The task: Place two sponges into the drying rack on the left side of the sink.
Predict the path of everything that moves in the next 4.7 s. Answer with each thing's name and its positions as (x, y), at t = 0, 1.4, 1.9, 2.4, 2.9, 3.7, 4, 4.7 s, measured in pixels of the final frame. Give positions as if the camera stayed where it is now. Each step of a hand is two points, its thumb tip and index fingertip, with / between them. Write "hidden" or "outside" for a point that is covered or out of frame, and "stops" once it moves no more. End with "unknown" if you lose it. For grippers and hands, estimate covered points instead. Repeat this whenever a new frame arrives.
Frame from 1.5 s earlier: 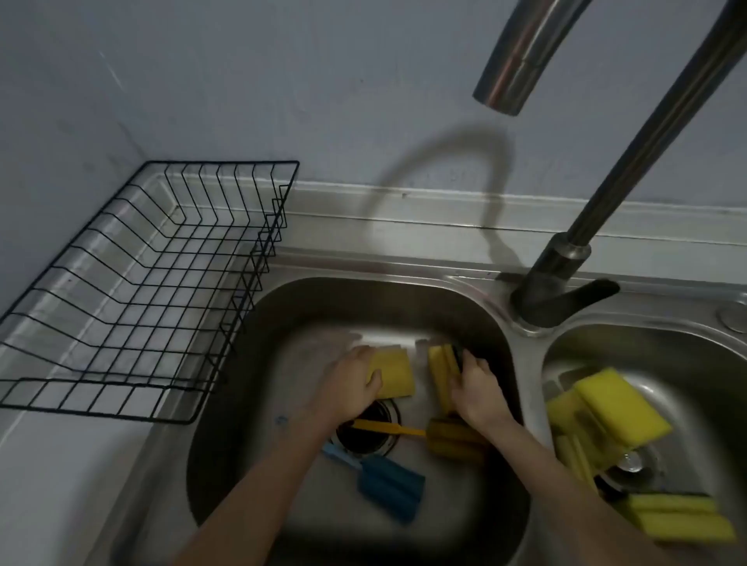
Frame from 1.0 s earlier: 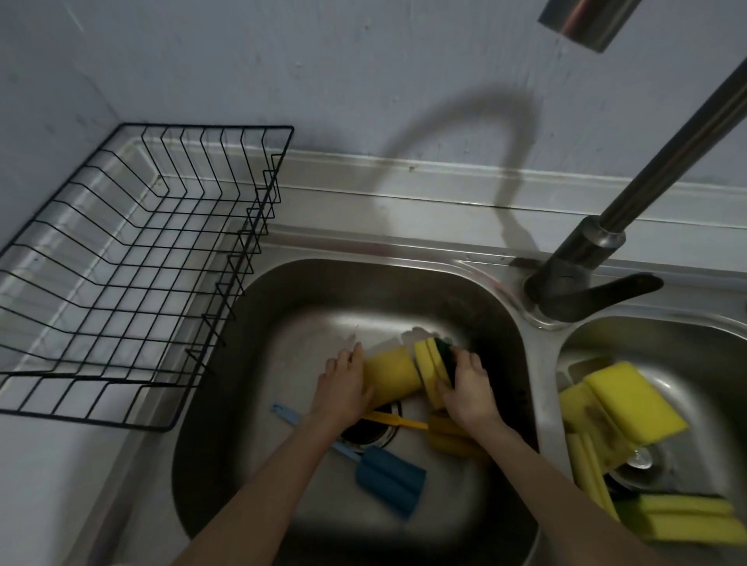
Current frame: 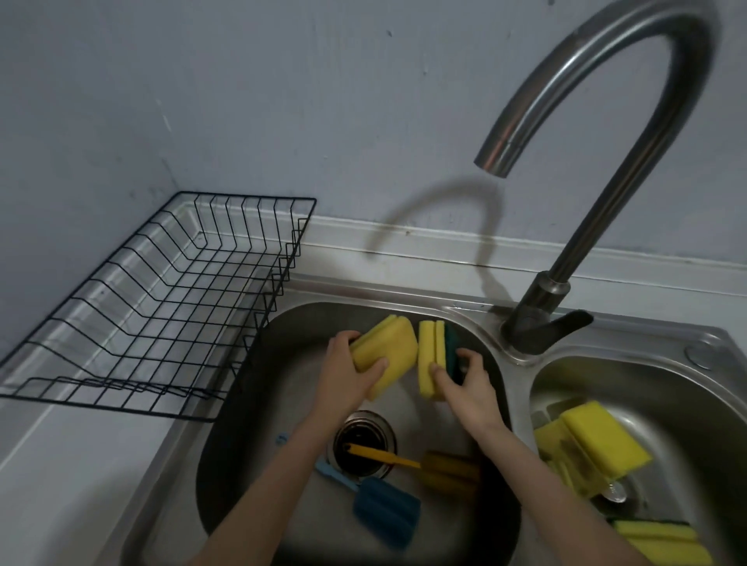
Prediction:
yellow and green sponge: (384, 352) (104, 261) (137, 271) (145, 272) (179, 263) (189, 274) (185, 274) (197, 279)
yellow and green sponge: (438, 357) (235, 243) (216, 248) (209, 245) stops
left hand: (386, 354)/(357, 327) (114, 273)/(86, 232) (137, 280)/(134, 248) (149, 282)/(139, 245) (159, 277)/(178, 240) (176, 277)/(185, 257) (175, 280)/(182, 256) (165, 278)/(182, 254)
right hand: (430, 363)/(454, 342) (209, 256)/(234, 214) (206, 258)/(210, 223) (204, 240)/(208, 216) (191, 251)/(209, 245) (202, 278)/(220, 254) (199, 273)/(216, 250) (226, 269)/(229, 242)

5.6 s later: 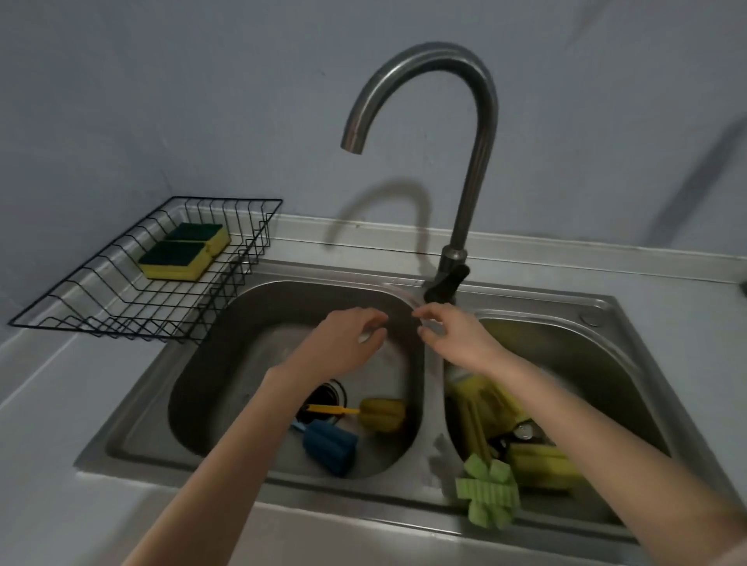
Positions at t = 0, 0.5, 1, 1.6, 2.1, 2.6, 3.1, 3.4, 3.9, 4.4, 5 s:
yellow and green sponge: (472, 429) (472, 429) (472, 429) (483, 455) (480, 447) (479, 385) (346, 363) (246, 324) (107, 298) (108, 304) (129, 299)
yellow and green sponge: (484, 403) (484, 403) (490, 402) (472, 391) (489, 394) (496, 336) (375, 309) (291, 276) (175, 253) (155, 276) (160, 270)
left hand: (390, 329)/(394, 312) (484, 368)/(481, 357) (492, 415)/(485, 398) (472, 438)/(473, 411) (482, 433)/(483, 403) (475, 384)/(464, 345) (340, 368)/(331, 311) (227, 332)/(231, 280) (81, 296)/(82, 255) (73, 297)/(74, 261) (89, 291)/(92, 258)
right hand: (422, 324)/(414, 308) (496, 354)/(486, 339) (494, 393)/(490, 372) (475, 411)/(474, 370) (483, 398)/(492, 358) (492, 346)/(511, 289) (375, 301)/(392, 277) (287, 275)/(304, 256) (166, 257)/(191, 231) (142, 289)/(167, 257) (154, 269)/(176, 254)

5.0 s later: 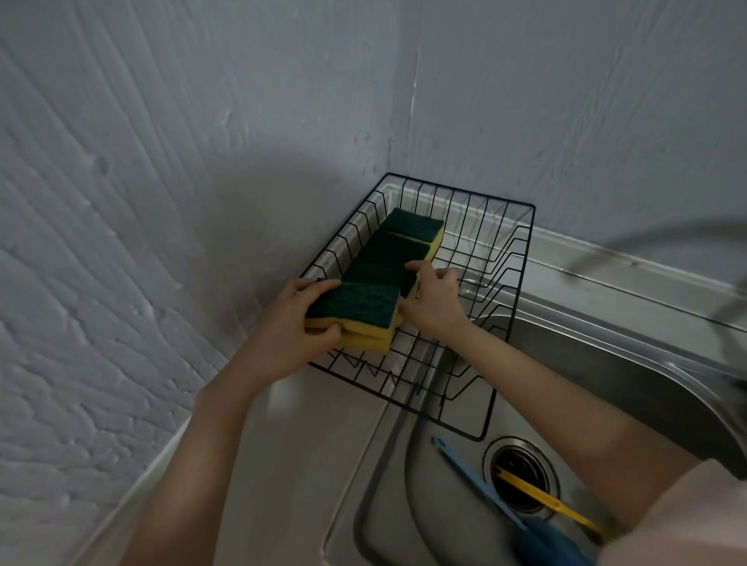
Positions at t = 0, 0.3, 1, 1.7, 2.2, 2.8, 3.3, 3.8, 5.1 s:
yellow and green sponge: (354, 314) (363, 326) (363, 333) (354, 333) stops
yellow and green sponge: outside outside outside outside outside outside outside outside (687, 470)
left hand: (341, 318)/(343, 269) (353, 323)/(357, 276) (350, 329)/(356, 288) (522, 347)/(522, 307) outside outside outside outside outside/(630, 504)
right hand: (392, 287)/(408, 264) (382, 321)/(388, 316) (382, 323)/(395, 304) (545, 358)/(532, 331) outside outside outside outside (711, 513)/(711, 452)

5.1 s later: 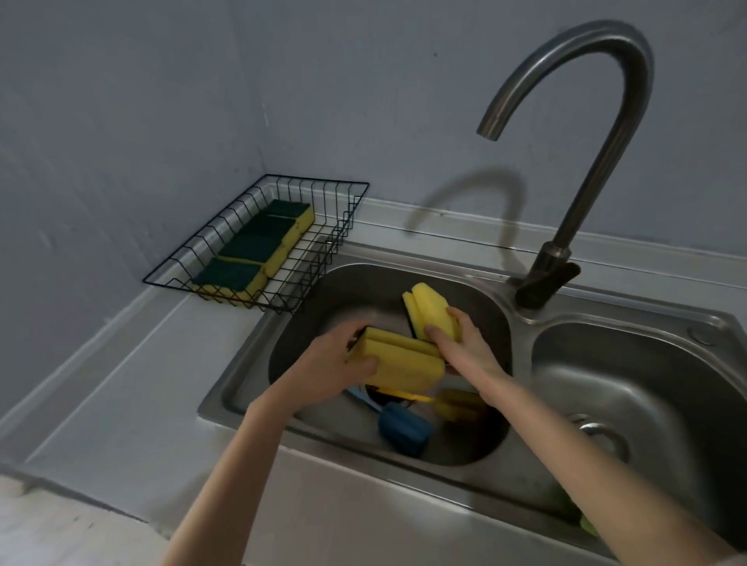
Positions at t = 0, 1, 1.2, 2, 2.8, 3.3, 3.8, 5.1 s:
yellow and green sponge: (398, 361) (246, 235) (239, 222) (245, 216) (243, 214) (239, 199) (263, 214) (259, 217)
yellow and green sponge: (431, 313) (325, 200) (311, 199) (274, 182) (278, 196) stops
left hand: (383, 359)/(375, 323) (219, 232)/(223, 208) (216, 219)/(218, 195) (232, 221)/(225, 196) (233, 222)/(223, 193) (230, 207)/(222, 177) (240, 214)/(240, 190) (290, 198)/(303, 181)
right hand: (425, 322)/(446, 301) (314, 211)/(347, 195) (307, 208)/(329, 183) (260, 182)/(267, 148) (278, 203)/(287, 179) (287, 181)/(291, 189) (277, 209)/(289, 211) (323, 197)/(327, 191)

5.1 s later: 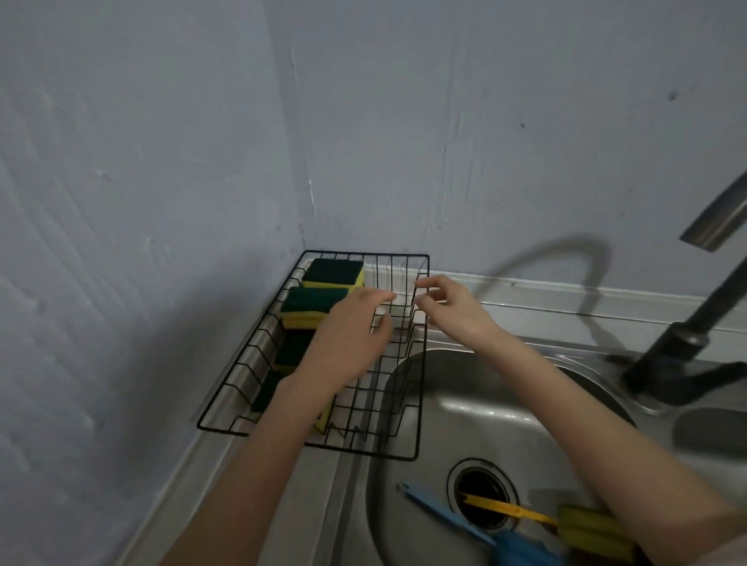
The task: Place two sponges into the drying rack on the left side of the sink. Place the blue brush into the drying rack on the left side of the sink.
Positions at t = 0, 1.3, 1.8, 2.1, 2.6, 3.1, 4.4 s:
blue sponge brush: (514, 549) (526, 560) (540, 525) (556, 488) (598, 440) (476, 340) (418, 276)
left hand: (397, 312)/(403, 286) (503, 545)/(508, 560) (505, 499)/(499, 486) (536, 484)/(517, 446) (531, 414)/(538, 375) (435, 332)/(443, 295) (408, 287)/(407, 270)
right hand: (418, 296)/(414, 285) outside/(508, 532) (521, 510)/(524, 492) (538, 475)/(532, 459) (554, 355)/(543, 347) (485, 247)/(480, 254) (466, 285)/(465, 277)

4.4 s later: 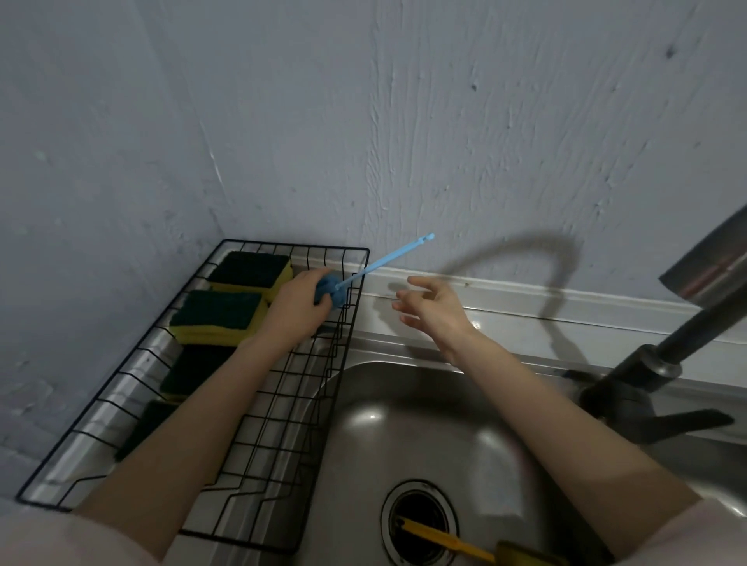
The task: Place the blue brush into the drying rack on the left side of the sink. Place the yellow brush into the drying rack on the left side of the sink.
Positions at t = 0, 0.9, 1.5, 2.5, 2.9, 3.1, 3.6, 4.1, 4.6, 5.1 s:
blue sponge brush: (331, 289) (335, 326) stops
yellow sponge brush: (514, 557) (514, 557) outside (500, 506) (489, 468) (474, 457) (349, 349) (320, 313) (320, 328) (322, 326)
left hand: (333, 294)/(336, 271) (475, 510)/(473, 492) outside (498, 515)/(490, 486) (491, 487)/(479, 438) (488, 479)/(478, 419) (337, 357)/(331, 291) (305, 323)/(316, 285) (307, 335)/(315, 299) (326, 333)/(321, 293)
right hand: (403, 294)/(405, 281) (487, 527)/(478, 479) outside/(486, 535) (491, 471)/(476, 450) (495, 433)/(472, 417) (465, 388)/(449, 383) (379, 272)/(376, 287) (380, 274)/(368, 275) (374, 293)/(365, 296) (392, 335)/(388, 318)

